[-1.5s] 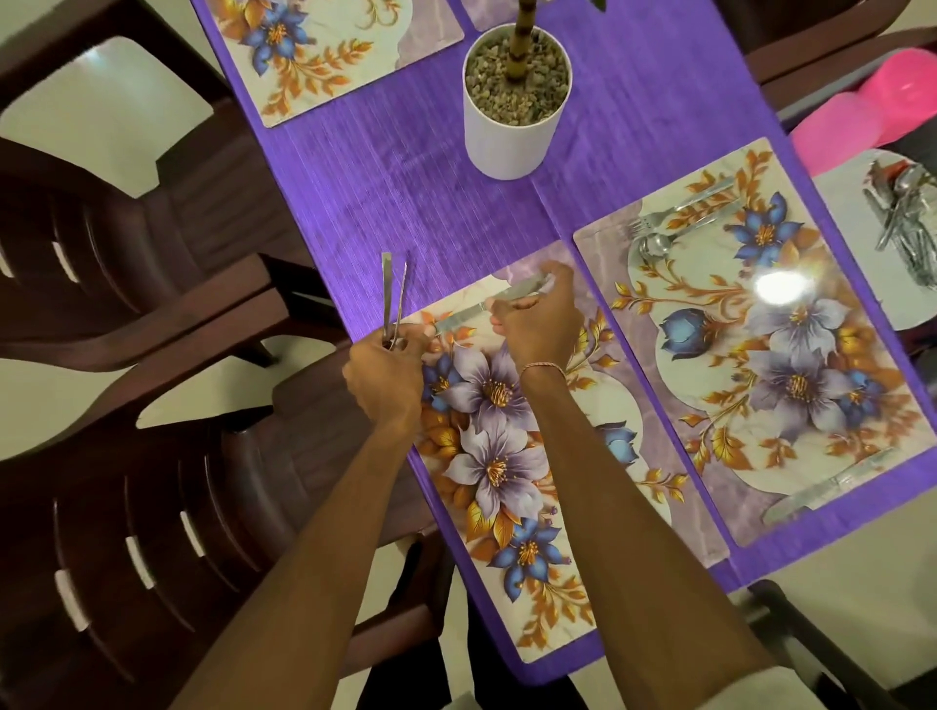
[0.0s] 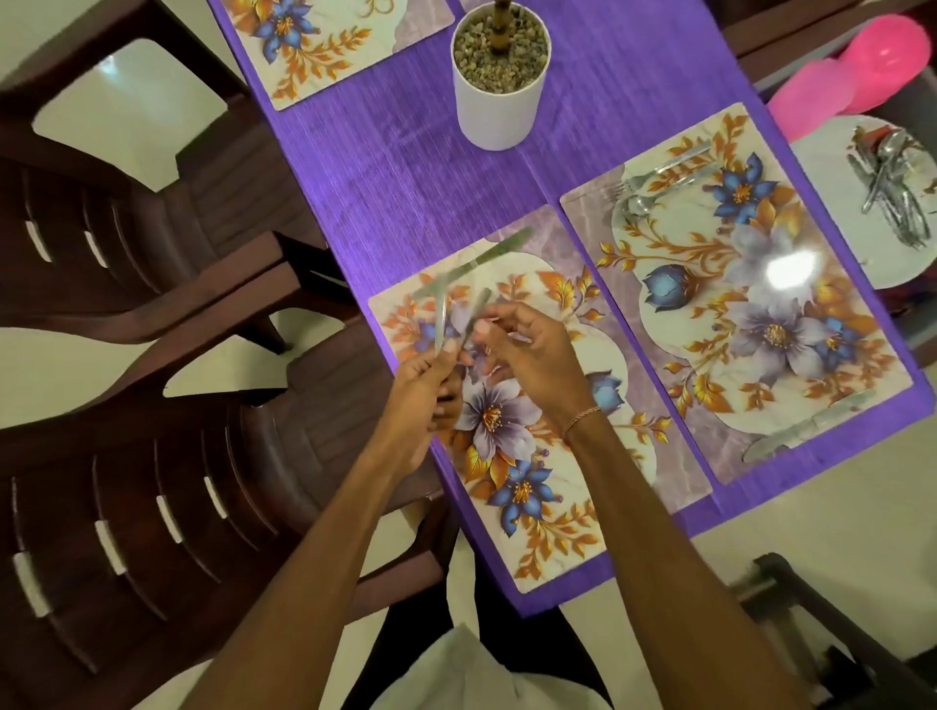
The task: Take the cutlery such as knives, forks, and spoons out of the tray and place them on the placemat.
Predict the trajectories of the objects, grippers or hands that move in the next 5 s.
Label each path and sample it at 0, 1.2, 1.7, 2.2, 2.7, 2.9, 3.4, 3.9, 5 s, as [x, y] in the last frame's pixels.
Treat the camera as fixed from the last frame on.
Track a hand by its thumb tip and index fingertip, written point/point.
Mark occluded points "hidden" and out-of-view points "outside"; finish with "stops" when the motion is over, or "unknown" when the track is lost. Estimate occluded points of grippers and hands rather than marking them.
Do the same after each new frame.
steel fork: [468, 329] [580, 551] [598, 517] [604, 517] [603, 517] [603, 516] [597, 522] stops
steel spoon: [441, 325] [507, 517] [528, 497] [528, 500] [527, 499] [529, 500] [581, 487] [601, 501] [591, 488]
left hand: [452, 345]/[464, 373] [533, 597]/[528, 585] [566, 547]/[552, 549] [570, 547]/[558, 555] [568, 545]/[557, 551] [568, 547]/[557, 551] [580, 527]/[594, 540] [600, 471]/[583, 461] [552, 525]/[544, 517]
right hand: [483, 329]/[482, 323] [632, 561]/[638, 552] [665, 509]/[662, 502] [655, 504]/[663, 496] [654, 500]/[662, 489] [655, 501]/[663, 488] [644, 484]/[644, 457] [626, 541]/[627, 526] [651, 466]/[648, 452]

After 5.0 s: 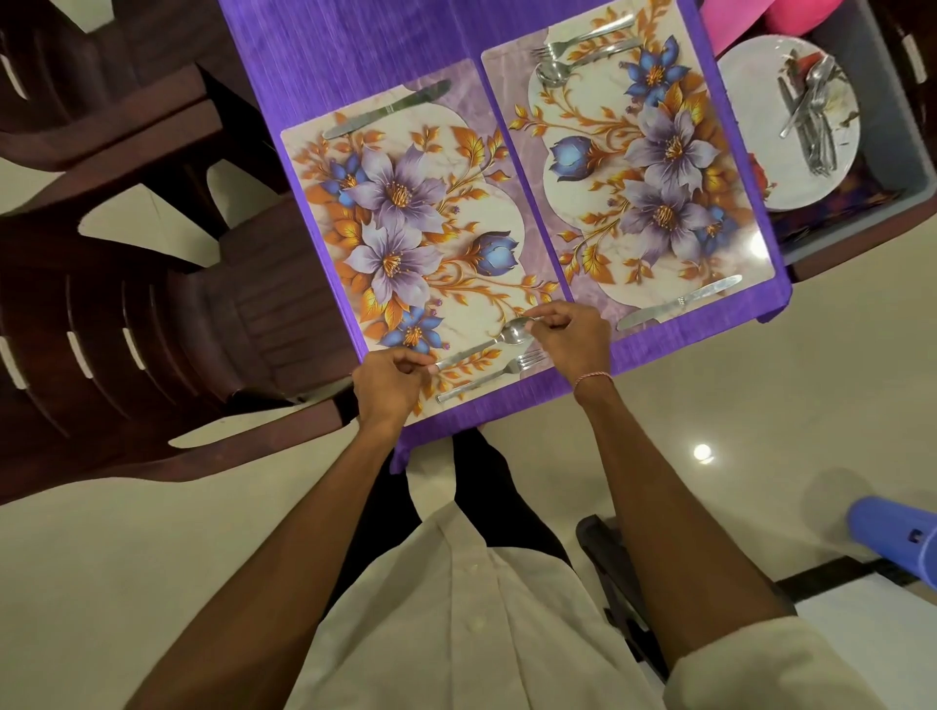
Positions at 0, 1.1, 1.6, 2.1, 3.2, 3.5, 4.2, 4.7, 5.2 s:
steel spoon: hidden hidden hidden [879, 69] [832, 83] [826, 92] [816, 94] stops
left hand: [434, 365]/[429, 359] [460, 309]/[453, 300] [680, 194]/[669, 170] [845, 134]/[838, 131] [798, 134]/[790, 128] [798, 148]/[790, 125] [778, 150]/[790, 139] [778, 150]/[790, 143] [781, 154]/[795, 145]
right hand: [531, 322]/[532, 311] [627, 303]/[625, 306] [812, 204]/[803, 204] [914, 133]/[912, 135] [824, 116]/[843, 96] [842, 103]/[852, 89] [815, 108]/[821, 112] [805, 117]/[818, 118] [827, 119]/[829, 119]

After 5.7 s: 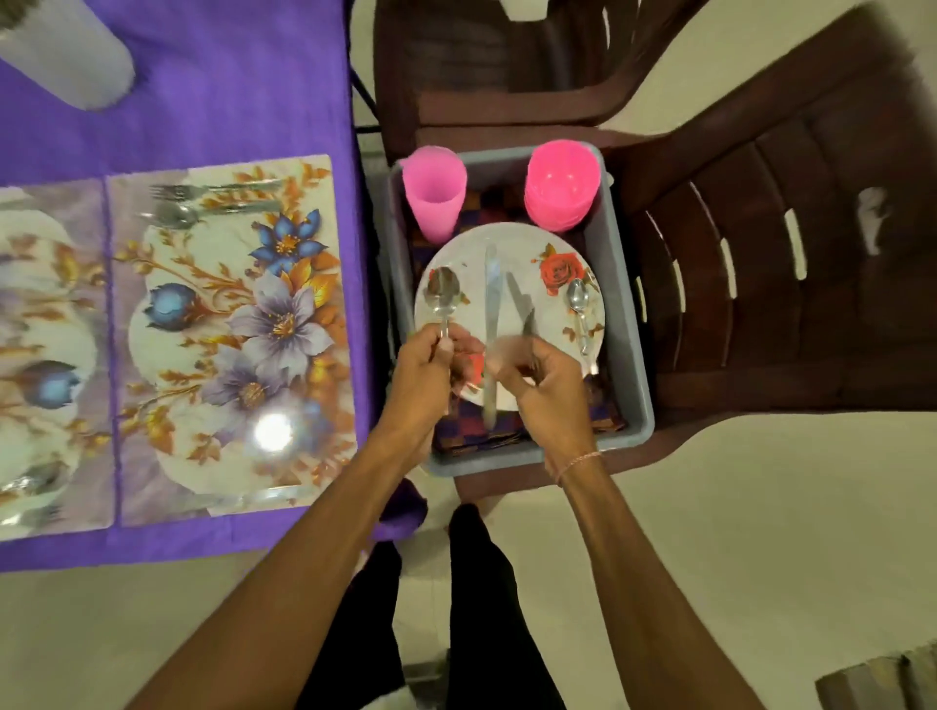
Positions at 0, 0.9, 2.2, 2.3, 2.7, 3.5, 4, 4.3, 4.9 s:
steel spoon: [444, 310] outside outside outside outside outside outside outside outside
steel table knife: [492, 334] outside outside outside outside outside outside outside outside
steel fork: [527, 334] outside outside outside outside outside outside outside outside
left hand: [445, 341]/[471, 339] outside outside outside outside outside outside outside outside
right hand: [490, 362]/[491, 351] outside outside outside outside outside outside outside outside

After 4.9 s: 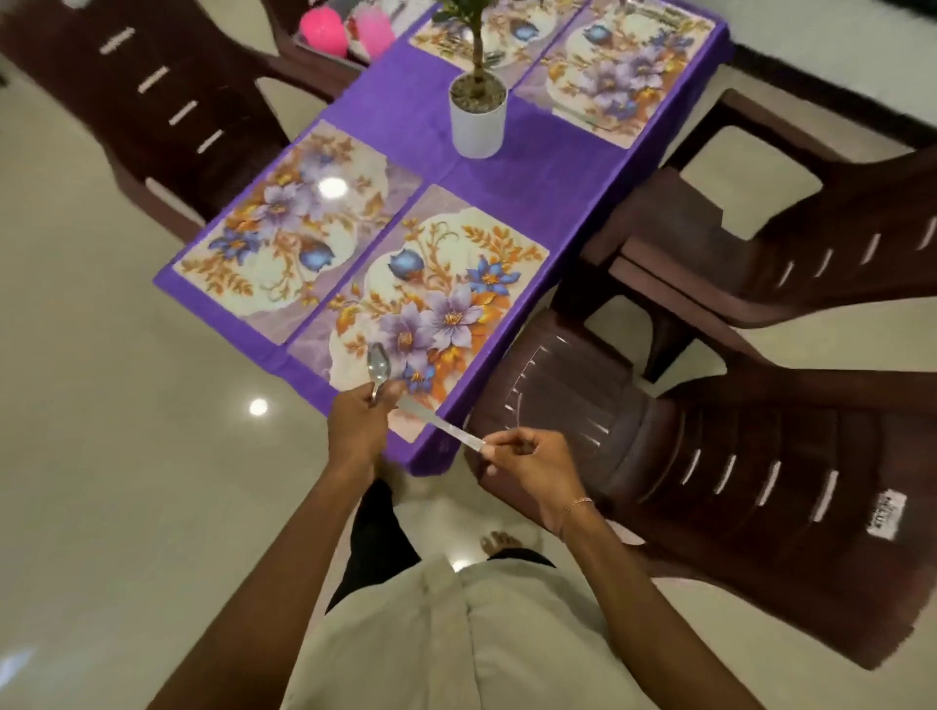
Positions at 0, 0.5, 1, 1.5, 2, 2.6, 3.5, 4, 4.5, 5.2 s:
steel spoon: [376, 378] [307, 328] [323, 338] [322, 347] [320, 328] [381, 295] [469, 232] stops
steel table knife: [442, 425] [353, 369] [358, 380] [359, 390] stops
steel fork: [517, 430] [429, 388] [426, 408] [429, 417] [431, 399] [425, 329] [527, 242] [530, 246] [537, 248] [485, 208]
left hand: [399, 380]/[402, 393] [312, 340]/[313, 342] [322, 339]/[309, 350] [321, 354]/[309, 348] [315, 325]/[313, 339] [382, 282]/[378, 262] [436, 212]/[443, 207] [440, 210]/[446, 207] [440, 208]/[443, 207] [465, 166]/[470, 167]
right hand: [484, 454]/[488, 450] [387, 388]/[398, 387] [384, 399]/[405, 413] [395, 412]/[403, 416] [401, 389]/[407, 394] [386, 329]/[394, 327] [506, 243]/[509, 247] [502, 240]/[510, 248] [515, 238]/[520, 251] [484, 225]/[484, 218]

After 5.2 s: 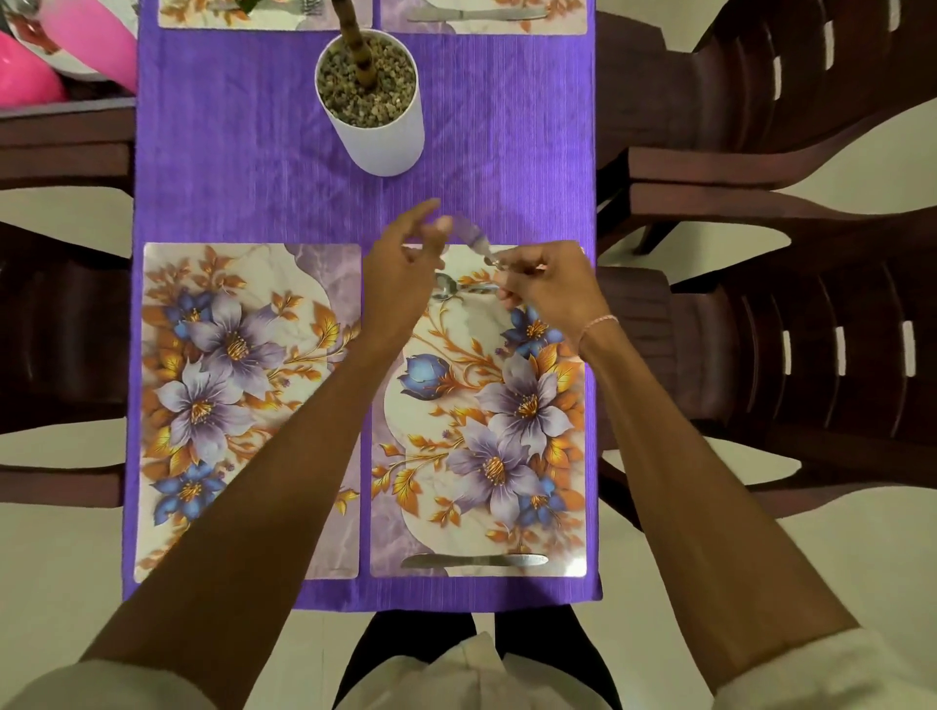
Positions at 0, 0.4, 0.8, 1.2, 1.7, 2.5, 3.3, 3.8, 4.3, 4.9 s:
steel fork: [490, 255] [481, 244] [473, 257] stops
left hand: [439, 221]/[441, 212] [430, 237]/[426, 233] [417, 252]/[418, 247] [412, 251]/[411, 245] [398, 289]/[377, 258] outside unknown
right hand: [505, 280]/[498, 270] [524, 250]/[529, 247] [529, 248]/[532, 245] [527, 250]/[536, 251] [514, 292]/[520, 272] [16, 606]/[9, 503] unknown

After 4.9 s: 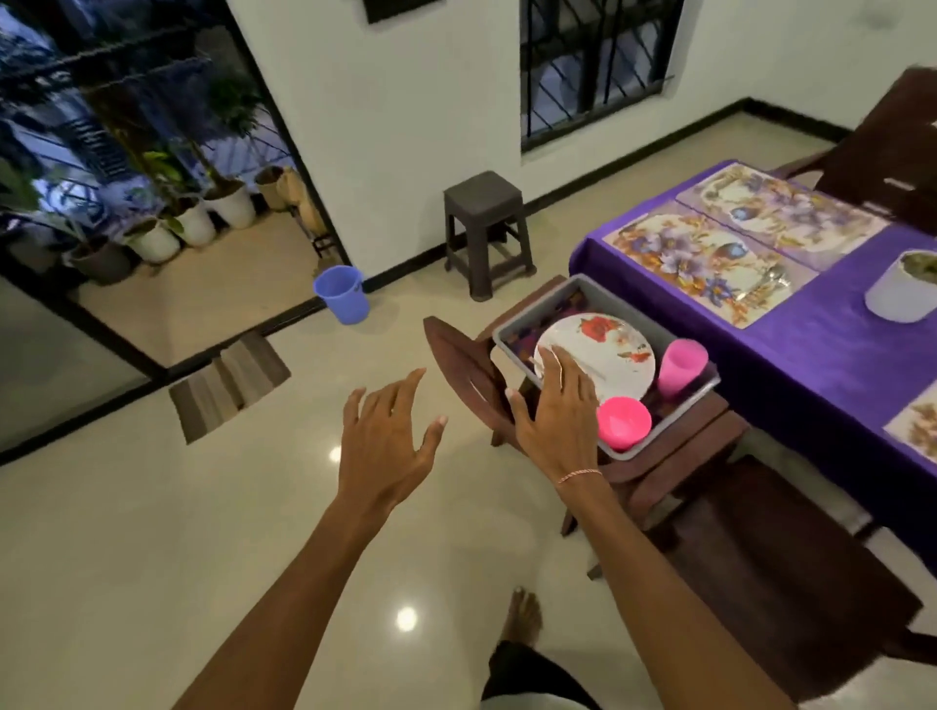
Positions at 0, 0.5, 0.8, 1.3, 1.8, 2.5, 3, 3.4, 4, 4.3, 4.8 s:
steel spoon: hidden [549, 328] [552, 340] [558, 350] [565, 354] [583, 313] [638, 327] [701, 423] [910, 698] outside outside
steel knife and fork pair: [578, 360] [578, 360] [578, 360] [583, 365] [585, 366] [578, 295] [605, 306] [609, 378] [735, 615] outside outside
left hand: [440, 413]/[416, 369] [532, 312]/[530, 322] [546, 332]/[548, 337] [569, 356]/[578, 355] [563, 354]/[577, 354] [560, 308]/[569, 311] [619, 312]/[617, 332] [638, 407]/[631, 422] [768, 663]/[767, 676] outside outside
right hand: [514, 386]/[544, 349] [559, 363]/[563, 361] [555, 375]/[559, 372] [560, 380]/[556, 378] [570, 384]/[567, 380] [575, 342]/[576, 344] [635, 363]/[632, 360] [694, 446]/[703, 438] [859, 646]/[869, 619] outside outside

